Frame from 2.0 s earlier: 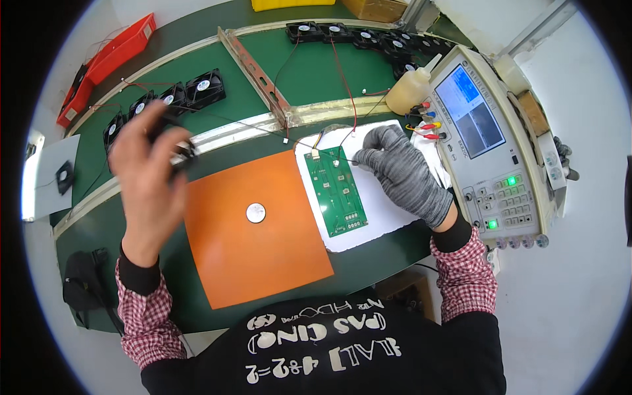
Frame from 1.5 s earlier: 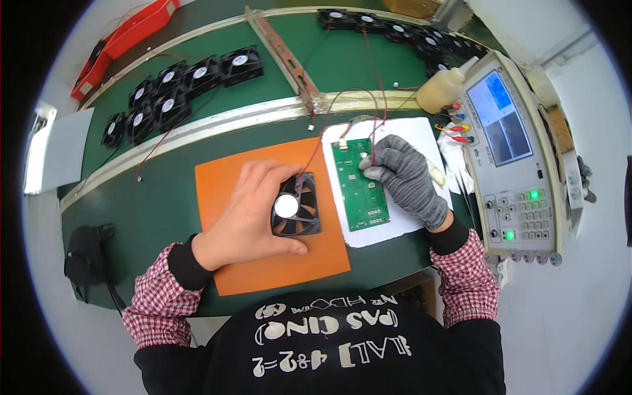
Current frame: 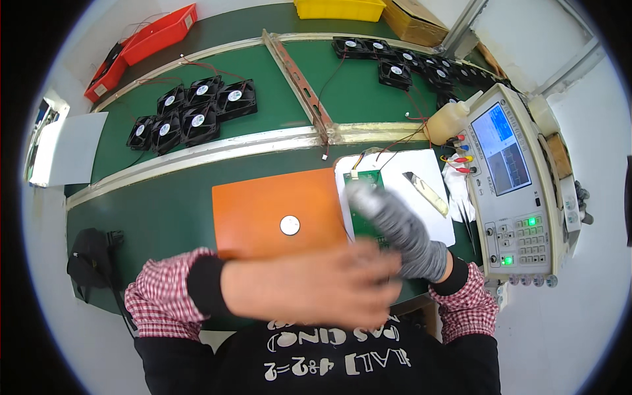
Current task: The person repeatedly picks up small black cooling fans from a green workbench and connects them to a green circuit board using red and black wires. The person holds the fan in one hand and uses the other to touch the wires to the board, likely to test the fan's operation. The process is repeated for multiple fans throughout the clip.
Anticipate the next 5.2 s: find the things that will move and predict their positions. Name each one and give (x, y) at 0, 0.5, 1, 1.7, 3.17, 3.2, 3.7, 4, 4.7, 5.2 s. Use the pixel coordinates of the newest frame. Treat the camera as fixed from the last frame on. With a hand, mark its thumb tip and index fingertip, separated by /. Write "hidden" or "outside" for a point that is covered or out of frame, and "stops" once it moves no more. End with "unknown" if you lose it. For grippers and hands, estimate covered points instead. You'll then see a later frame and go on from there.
small black cooling fan: (373, 272) (310, 229) (261, 193) (304, 231) (379, 50) stops
small black cooling fan: (236, 100) (236, 100) (236, 100) (236, 100) hidden hidden (303, 231) (301, 233) (269, 315) (399, 77)
small black cooling fan: (199, 124) (199, 124) (199, 124) (199, 124) (199, 124) (199, 124) (199, 124) (199, 124) (199, 124) (285, 116)
left hand: (341, 296)/(371, 295) (290, 273)/(318, 262) (251, 206)/(275, 186) (302, 265)/(310, 197) (319, 237)/(363, 229) (299, 225)/(344, 214) (307, 266)/(310, 193) (307, 267)/(313, 198) (224, 334)/(303, 270) (277, 138)/(277, 135)
right hand: (364, 238)/(353, 204) (356, 233)/(332, 215) (382, 198)/(381, 190) (384, 204)/(378, 195) (374, 222)/(370, 197) (379, 220)/(372, 202) (375, 208)/(378, 199) (375, 207)/(379, 199) (374, 209)/(381, 200) (399, 192)/(407, 171)

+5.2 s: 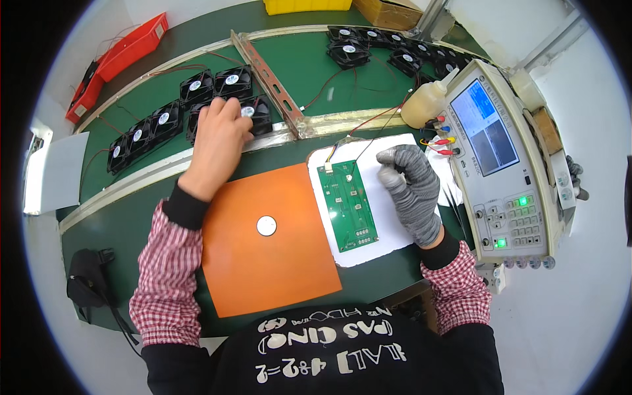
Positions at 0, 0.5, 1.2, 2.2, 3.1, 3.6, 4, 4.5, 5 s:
small black cooling fan: (251, 116) (146, 127) (279, 228) (339, 119) (359, 70) stops
small black cooling fan: (199, 124) (199, 124) (199, 124) (199, 124) (207, 171) (280, 237) (283, 298) (240, 267) (317, 37)
left hand: (246, 139)/(245, 136) (163, 174)/(161, 171) (292, 266)/(282, 194) (296, 166)/(311, 107) (200, 217)/(197, 211) (289, 273)/(272, 202) (286, 337)/(283, 256) (208, 293)/(256, 225) (256, 103)/(236, 68)
right hand: (373, 180)/(380, 158) (366, 188)/(362, 178) (361, 195)/(348, 192) (356, 196)/(354, 188) (366, 190)/(362, 182) (360, 194)/(352, 188) (358, 196)/(348, 190) (354, 197)/(350, 193) (371, 175)/(372, 159)

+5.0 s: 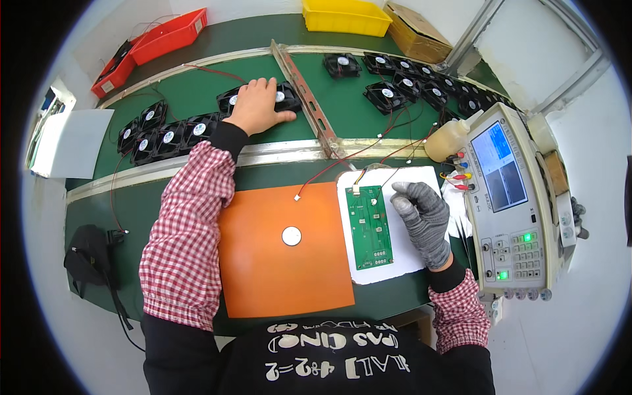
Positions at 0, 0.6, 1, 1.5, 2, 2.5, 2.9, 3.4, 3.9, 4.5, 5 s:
small black cooling fan: (281, 99) (228, 174) (305, 249) (311, 257) (342, 341) (363, 280) (428, 104) stops
small black cooling fan: (232, 102) (232, 102) (232, 102) (232, 102) (232, 102) (232, 102) (278, 106) (195, 161) (309, 258) (318, 365) (353, 175)
left hand: (292, 116)/(277, 79) (219, 188)/(244, 161) (278, 249)/(294, 216) (299, 285)/(306, 221) (296, 369)/(277, 284) (329, 307)/(341, 219) (287, 123)/(274, 83) (213, 185)/(195, 125) (303, 288)/(313, 224) (270, 383)/(272, 295) (340, 218)/(355, 133)
right hand: (395, 202)/(398, 187) (390, 217)/(385, 208) (372, 222)/(381, 216) (369, 225)/(371, 214) (369, 227)/(374, 219) (371, 224)/(376, 216) (402, 199)/(416, 175) (395, 216)/(392, 208) (373, 223)/(379, 216) (368, 228)/(375, 222) (372, 221)/(377, 216)

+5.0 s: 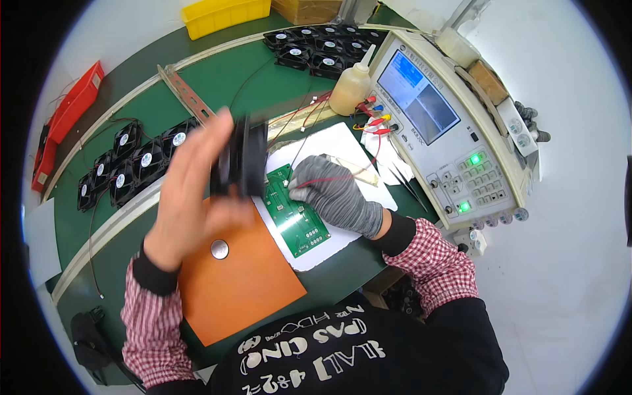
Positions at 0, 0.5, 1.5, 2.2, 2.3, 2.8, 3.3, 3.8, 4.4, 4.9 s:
small black cooling fan: (240, 158) (261, 46) stops
small black cooling fan: (181, 138) (195, 186) (232, 264) (178, 368) (188, 329) (300, 70) stops
small black cooling fan: (149, 162) (149, 162) (149, 162) (149, 162) (149, 162) (206, 163) (229, 273) (251, 284) (251, 284) (129, 247)
left hand: (248, 203)/(221, 118) (292, 305)/(325, 269) (252, 286)/(225, 225) (187, 357)/(252, 338) (241, 325)/(240, 281) (218, 188)/(210, 137) (229, 292)/(247, 248) (294, 157)/(279, 157) (264, 196)/(247, 139) (146, 268)/(106, 219)
right hand: (293, 195)/(297, 189) (287, 236)/(260, 200) (299, 198)/(288, 196) (297, 202)/(293, 197) (297, 203)/(294, 197) (312, 184)/(315, 155) (294, 194)/(287, 178) (299, 216)/(296, 202) (303, 220)/(295, 204) (309, 189)/(296, 175)

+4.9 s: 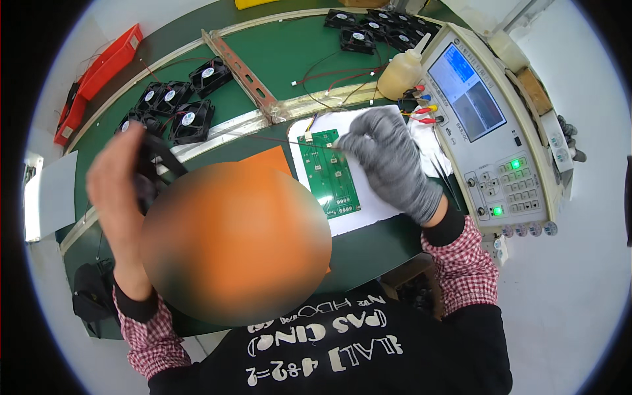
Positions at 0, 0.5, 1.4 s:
small black cooling fan: (155, 170) (253, 211) (246, 229)
left hand: (166, 201)/(140, 135) (268, 244)/(259, 173) (264, 257)/(239, 190)
right hand: (349, 159)/(340, 142) (332, 162)/(337, 157) (336, 185)/(339, 176)

